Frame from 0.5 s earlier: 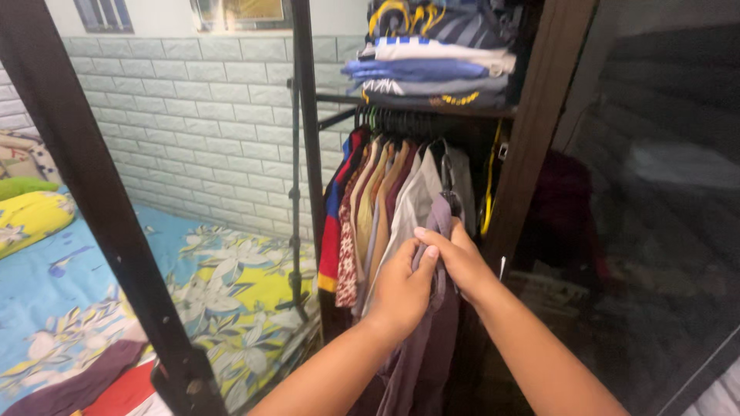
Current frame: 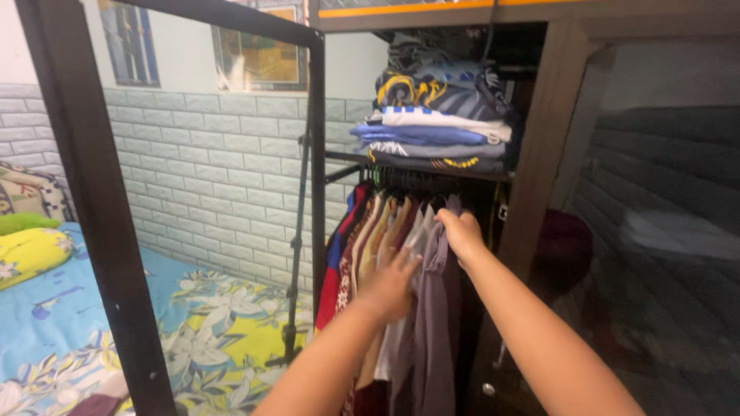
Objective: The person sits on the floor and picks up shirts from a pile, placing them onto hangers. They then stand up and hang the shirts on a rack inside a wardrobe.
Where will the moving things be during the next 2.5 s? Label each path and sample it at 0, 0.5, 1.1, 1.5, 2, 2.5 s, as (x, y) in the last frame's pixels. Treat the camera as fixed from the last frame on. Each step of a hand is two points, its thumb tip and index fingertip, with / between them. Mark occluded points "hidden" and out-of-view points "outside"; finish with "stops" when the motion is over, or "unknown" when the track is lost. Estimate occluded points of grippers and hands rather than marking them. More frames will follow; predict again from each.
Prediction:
purple shirt on hanger: (437, 312) (435, 303) (421, 281) (392, 296) (386, 302) (386, 301)
bunch of assorted shirts on hangers: (372, 266) (363, 258) (360, 256) (351, 267) (350, 261) (352, 259)
left hand: (402, 300)/(416, 258) (374, 288)/(382, 254) (361, 264)/(336, 225) (363, 263)/(340, 229) (361, 266)/(341, 227) (366, 259)/(338, 225)
right hand: (441, 216)/(447, 219) (426, 230)/(437, 225) (398, 204)/(417, 202) (359, 226)/(401, 200) (358, 222)/(406, 193) (359, 222)/(407, 193)

